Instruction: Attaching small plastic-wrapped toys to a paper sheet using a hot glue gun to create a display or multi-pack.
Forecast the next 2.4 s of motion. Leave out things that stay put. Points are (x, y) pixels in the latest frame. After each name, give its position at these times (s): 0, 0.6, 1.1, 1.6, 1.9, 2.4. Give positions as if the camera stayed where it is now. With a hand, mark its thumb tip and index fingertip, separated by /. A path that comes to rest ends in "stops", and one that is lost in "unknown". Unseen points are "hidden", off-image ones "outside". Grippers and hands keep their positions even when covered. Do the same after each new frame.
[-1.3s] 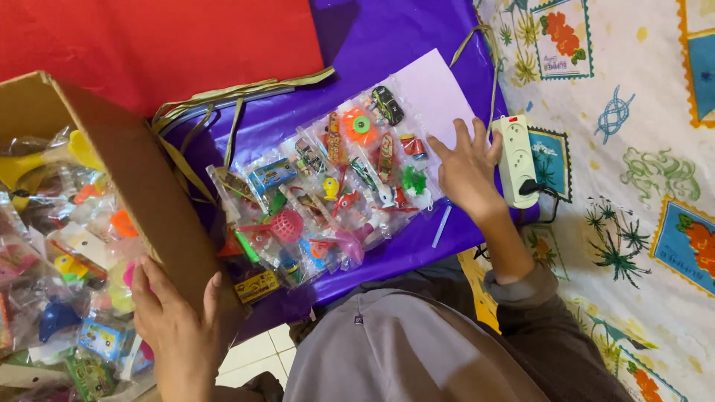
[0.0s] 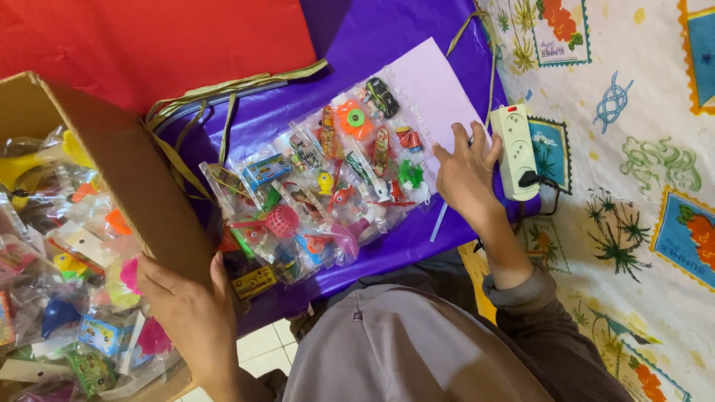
left hand: (217, 253)/(138, 256) (217, 252)/(138, 256) (217, 254)/(138, 256) (222, 275)/(138, 260) (155, 327)/(102, 306) (66, 373)/(25, 368)
right hand: (448, 168)/(436, 153) (449, 173)/(439, 157) (437, 180)/(429, 171) (434, 170)/(421, 159) (399, 165)/(381, 155) (217, 243)/(197, 240)

